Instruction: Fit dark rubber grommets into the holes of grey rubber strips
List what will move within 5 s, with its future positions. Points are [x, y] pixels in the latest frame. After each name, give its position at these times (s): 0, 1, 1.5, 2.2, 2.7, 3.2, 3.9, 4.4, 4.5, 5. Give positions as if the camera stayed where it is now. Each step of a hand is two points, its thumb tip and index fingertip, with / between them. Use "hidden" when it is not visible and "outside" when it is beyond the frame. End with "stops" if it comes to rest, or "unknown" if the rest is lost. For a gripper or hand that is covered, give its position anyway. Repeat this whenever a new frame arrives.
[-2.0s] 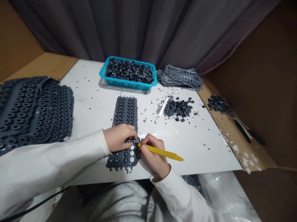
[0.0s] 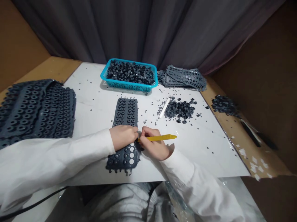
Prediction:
yellow craft knife: [157, 138] [159, 138] [160, 137] [160, 137] [160, 136] [157, 135] [158, 125] [155, 127] stops
left hand: [134, 138]/[132, 141] [134, 125]/[133, 126] [135, 119]/[135, 122] [127, 59]/[128, 58] [131, 121]/[132, 120] [133, 135]/[133, 134] [126, 121]/[130, 117] [135, 130]/[134, 131] [136, 128]/[133, 131] [135, 126]/[134, 128]
right hand: [142, 137]/[144, 141] [142, 137]/[145, 140] [144, 134]/[145, 137] [146, 133]/[147, 135] [145, 133]/[147, 135] [142, 133]/[145, 138] [143, 126]/[146, 129] stops

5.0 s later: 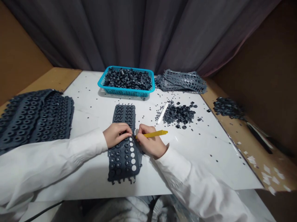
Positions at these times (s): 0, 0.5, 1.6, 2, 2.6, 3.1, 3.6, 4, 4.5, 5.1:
yellow craft knife: [151, 134] [159, 131] [151, 134] [153, 134] [155, 131] [153, 131] [152, 131] [153, 131] [154, 128] [151, 130]
left hand: [132, 134]/[131, 136] [132, 136]/[133, 135] [132, 135]/[129, 139] [129, 123]/[128, 123] [125, 121]/[125, 125] [129, 126]/[133, 129] [134, 131]/[131, 135] [132, 114]/[131, 115] [132, 128]/[135, 128] [134, 122]/[134, 125]
right hand: [138, 134]/[141, 138] [144, 131]/[146, 134] [138, 134]/[141, 139] [139, 135]/[141, 138] [141, 130]/[143, 134] [139, 131]/[142, 134] [139, 131]/[142, 134] [139, 131]/[141, 134] [141, 128]/[142, 130] [140, 128]/[142, 131]

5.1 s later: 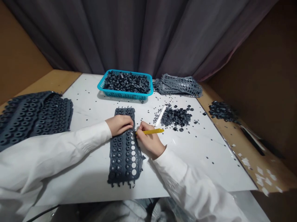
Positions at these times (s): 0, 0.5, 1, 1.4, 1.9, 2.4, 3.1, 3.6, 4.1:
yellow craft knife: [149, 132] [154, 130] [153, 130] [158, 129] [160, 130] [152, 124] stops
left hand: [133, 124]/[133, 127] [127, 81]/[127, 80] [145, 82]/[148, 80] [137, 101]/[135, 101] [125, 170]/[124, 175] [129, 130]/[131, 127] [132, 125]/[132, 127] [132, 128]/[134, 127] [134, 124]/[131, 126]
right hand: [139, 130]/[140, 133] [140, 128]/[141, 131] [140, 128]/[141, 130] [144, 126]/[145, 128] [145, 126]/[146, 129] [139, 125]/[141, 127] stops

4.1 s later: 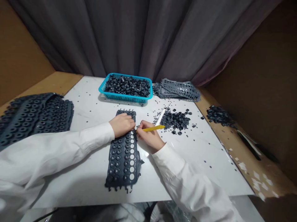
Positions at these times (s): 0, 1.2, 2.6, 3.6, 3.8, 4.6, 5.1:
yellow craft knife: [151, 129] [152, 128] [152, 130] [142, 137] stops
left hand: [133, 127]/[131, 129] [132, 131]/[132, 129] [132, 125]/[134, 123] [131, 124]/[133, 120] [130, 124]/[133, 120] [129, 128]/[132, 126] [127, 130]/[131, 130]

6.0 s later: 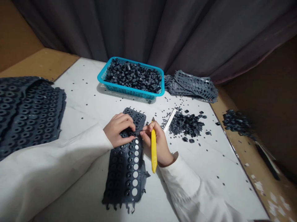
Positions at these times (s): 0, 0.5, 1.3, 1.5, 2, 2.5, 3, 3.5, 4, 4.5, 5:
yellow craft knife: [154, 147] [154, 148] [165, 133] [165, 132] [166, 131] [164, 131] stops
left hand: [135, 135]/[134, 132] [135, 135]/[134, 133] [137, 128]/[140, 126] [137, 123]/[143, 122] [133, 107]/[133, 105] [139, 123]/[142, 122] [139, 124]/[139, 125] [140, 123]/[140, 124] [141, 123]/[137, 125] [141, 125]/[140, 124] [140, 125]/[141, 125]
right hand: [142, 133]/[151, 132] [142, 133]/[151, 132] [150, 129]/[147, 131] stops

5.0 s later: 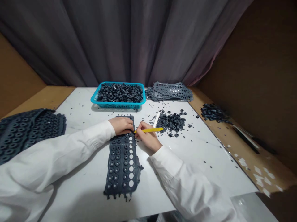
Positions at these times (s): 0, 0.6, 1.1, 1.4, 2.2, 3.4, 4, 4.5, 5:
yellow craft knife: [148, 130] [148, 130] [153, 127] [150, 127] [148, 127] [148, 122] [155, 122] [146, 188] [162, 134]
grey rubber strip with holes: [123, 152] [124, 152] [124, 152] [124, 152] [124, 152] [124, 152] [127, 146] [127, 145] [126, 153]
left hand: [131, 131]/[133, 131] [131, 116]/[130, 117] [127, 118]/[129, 119] [125, 119]/[126, 118] [132, 124]/[132, 126] [133, 125]/[133, 128] [133, 122]/[134, 123] [134, 121]/[134, 122] [133, 128]/[134, 127]
right hand: [138, 130]/[139, 133] [138, 130]/[139, 133] [142, 126]/[141, 126] [140, 127]/[140, 128] [139, 127]/[140, 129] [138, 125]/[139, 127] [144, 117]/[143, 118] [139, 173]/[139, 179] [150, 132]/[141, 128]

